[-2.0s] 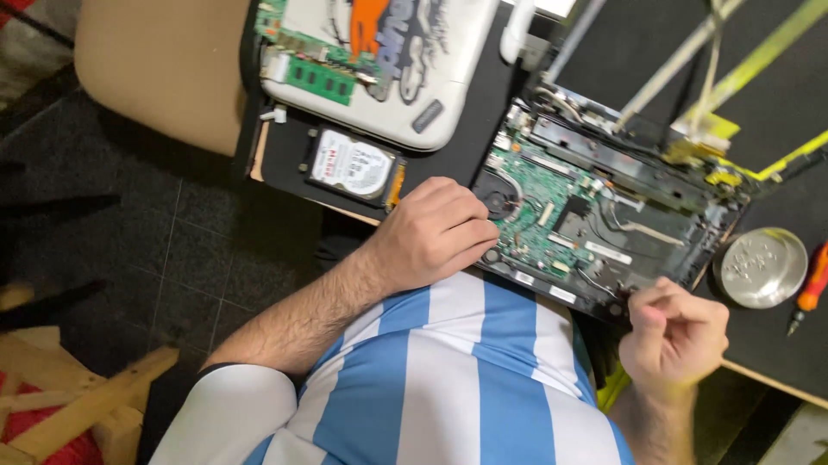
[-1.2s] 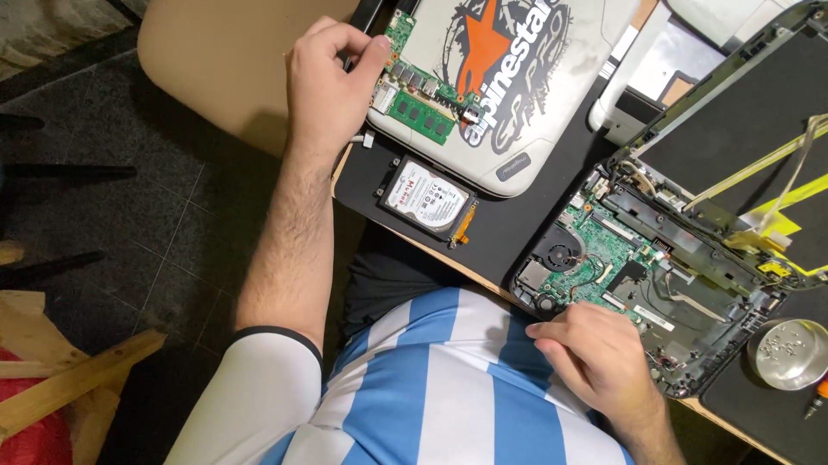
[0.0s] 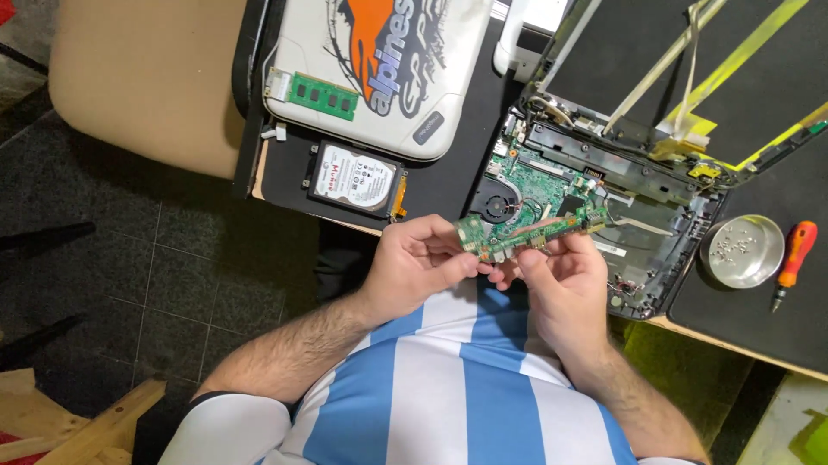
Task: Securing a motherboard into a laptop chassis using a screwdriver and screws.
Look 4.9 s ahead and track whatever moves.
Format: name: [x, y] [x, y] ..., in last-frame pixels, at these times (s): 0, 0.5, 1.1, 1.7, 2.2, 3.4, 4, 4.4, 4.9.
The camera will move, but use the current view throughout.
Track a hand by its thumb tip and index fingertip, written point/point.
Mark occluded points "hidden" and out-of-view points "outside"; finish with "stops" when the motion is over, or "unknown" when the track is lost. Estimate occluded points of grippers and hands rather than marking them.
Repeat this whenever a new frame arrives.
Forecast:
narrow green circuit board with ports: [533, 232] [548, 238] [553, 262] [546, 232] [577, 235] [567, 240] [610, 272] [562, 317] [545, 319]
short black cable with white connectors: [273, 133] [273, 133] [273, 133] [273, 133] [278, 138] [326, 182] [490, 251] [569, 271] [559, 266]
left hand: [485, 261]/[477, 255] [485, 272]/[487, 266] [480, 260]/[482, 253] [483, 266]/[481, 267] [287, 139]/[272, 141] [317, 185]/[312, 195] [530, 259]/[537, 249] [567, 269]/[568, 264] [566, 266]/[563, 265]
right hand: [525, 252]/[529, 239] [531, 258]/[550, 229] [530, 261]/[564, 238] [541, 256]/[554, 237] [559, 260]/[578, 245] [563, 267]/[582, 250] [600, 275]/[616, 272] [590, 314]/[594, 310] [575, 314]/[575, 316]

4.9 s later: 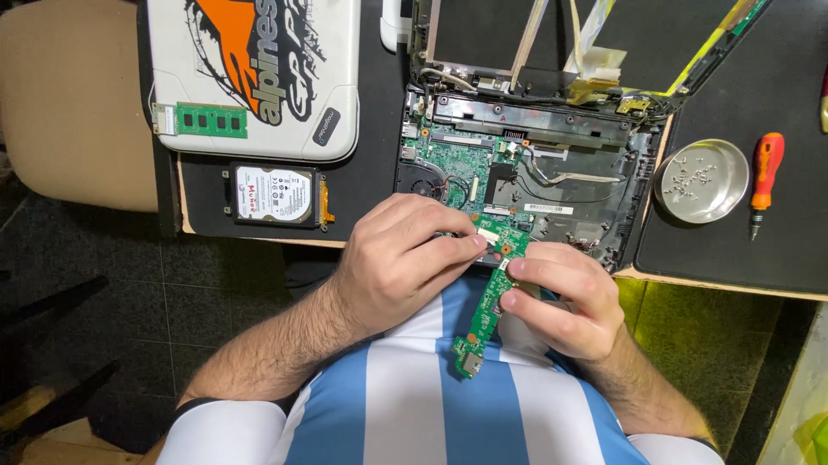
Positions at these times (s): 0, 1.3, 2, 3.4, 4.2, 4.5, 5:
narrow green circuit board with ports: [489, 300] [505, 278] [503, 283] [508, 288] [535, 217] [526, 201] [526, 206]
left hand: [479, 246]/[476, 246] [491, 263]/[492, 237] [483, 244]/[484, 235] [488, 259]/[487, 242] [475, 241]/[487, 232] [462, 248]/[486, 230] [465, 234]/[489, 234]
right hand: [513, 291]/[510, 294] [509, 248]/[519, 229] [502, 247]/[510, 227] [503, 246]/[511, 219] [517, 251]/[516, 238] [529, 244]/[525, 234] [526, 248]/[525, 241]

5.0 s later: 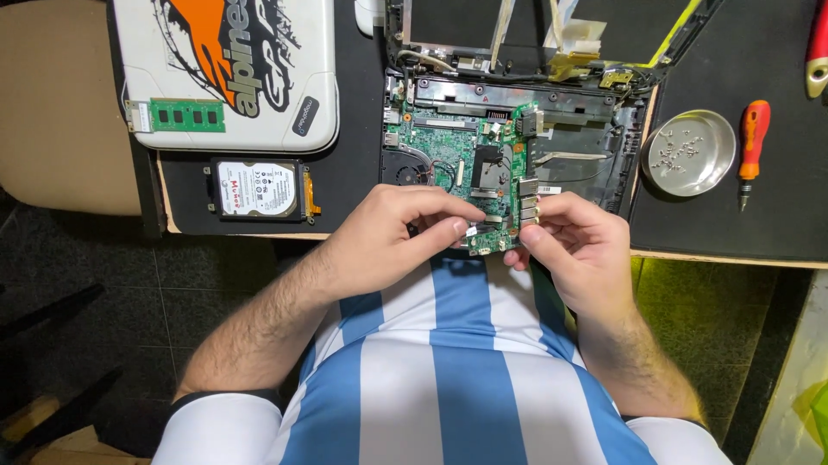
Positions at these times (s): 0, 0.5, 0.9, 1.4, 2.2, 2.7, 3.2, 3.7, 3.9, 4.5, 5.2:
narrow green circuit board with ports: [520, 185] [518, 186] [541, 174] [581, 141] [606, 148] [625, 151] [634, 151] [636, 152] [636, 152] [641, 148] [644, 150]
left hand: [459, 216]/[483, 215] [461, 242]/[478, 232] [497, 254]/[512, 210] [531, 215]/[540, 190] [553, 206]/[562, 186] [573, 213]/[579, 191] [580, 213]/[590, 189] [560, 212]/[596, 185] [559, 204]/[596, 184] [576, 195]/[607, 182] [582, 192]/[608, 181]
right hand: [522, 228]/[520, 222] [520, 231]/[519, 226] [521, 232]/[531, 224] [665, 210]/[666, 209] [586, 217]/[585, 213] [590, 223]/[591, 220] stops

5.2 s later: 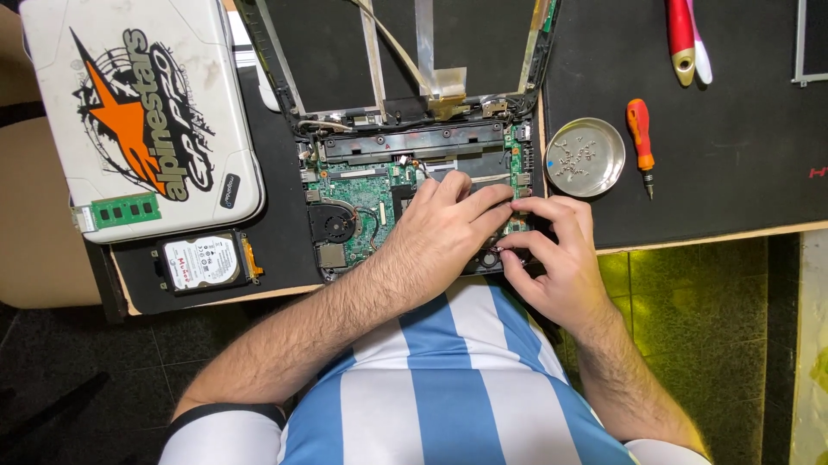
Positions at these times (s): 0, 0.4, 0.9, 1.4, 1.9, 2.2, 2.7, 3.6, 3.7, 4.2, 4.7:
red and orange screwdriver: [642, 143] [642, 143] [642, 143] [642, 143] [642, 143] [642, 143] [642, 135] [667, 147] [666, 148] [659, 147] [682, 157]
left hand: [488, 219]/[508, 205] [488, 220]/[506, 209] [471, 232]/[483, 209] [470, 233]/[476, 218] [466, 238]/[469, 229] stops
right hand: [504, 245]/[502, 241] [505, 244]/[501, 241] [530, 238]/[536, 220] [526, 238]/[533, 234] [524, 239]/[530, 234] [558, 217]/[561, 221] [649, 162]/[648, 145] [638, 146]/[670, 137] [637, 149]/[668, 140] [628, 140]/[660, 136] [652, 153]/[687, 148]

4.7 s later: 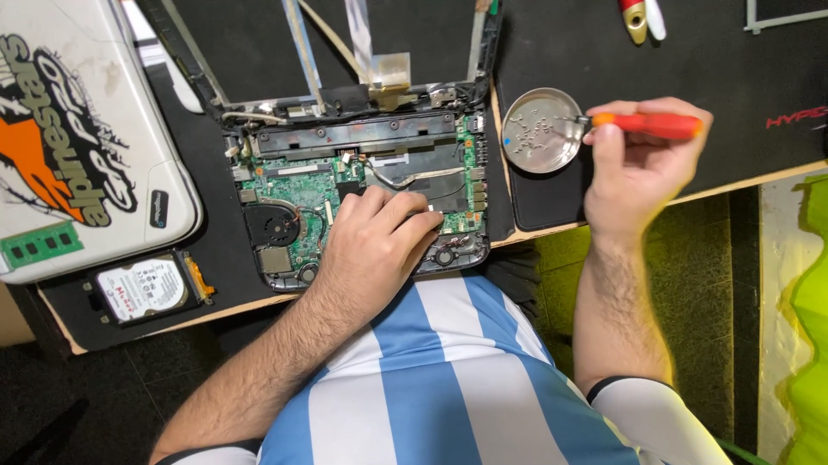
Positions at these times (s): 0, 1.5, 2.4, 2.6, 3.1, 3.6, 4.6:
red and orange screwdriver: [642, 124] [541, 207] stops
left hand: [435, 224]/[435, 218] [437, 246]/[437, 249] [454, 244]/[443, 252] [450, 254]/[439, 257] [443, 253]/[445, 248] [439, 241]/[451, 231] [428, 233]/[436, 227]
right hand: [611, 122]/[646, 114] [515, 216]/[554, 186] [521, 210]/[556, 183] [521, 210]/[556, 182] [518, 212]/[553, 183] stops

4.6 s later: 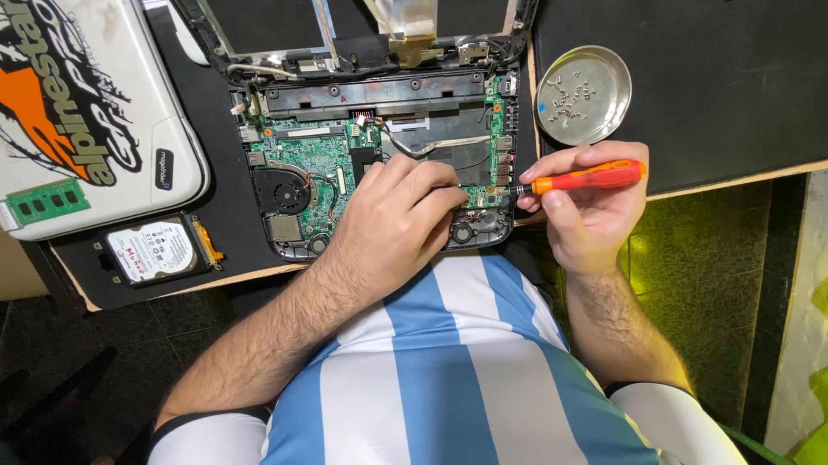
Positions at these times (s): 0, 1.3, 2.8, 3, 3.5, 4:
red and orange screwdriver: [580, 178] [576, 180] [525, 203] [524, 203] [523, 204] [529, 199]
left hand: [449, 205]/[457, 198] [460, 200]/[449, 205] [453, 201]/[441, 208] [452, 201]/[440, 208] [454, 198]/[448, 205] [449, 201]/[450, 198]
right hand: [548, 188]/[588, 157] [546, 188]/[584, 158] [488, 205]/[521, 189] [488, 206]/[520, 189] [489, 207]/[521, 190] [491, 205]/[526, 184]

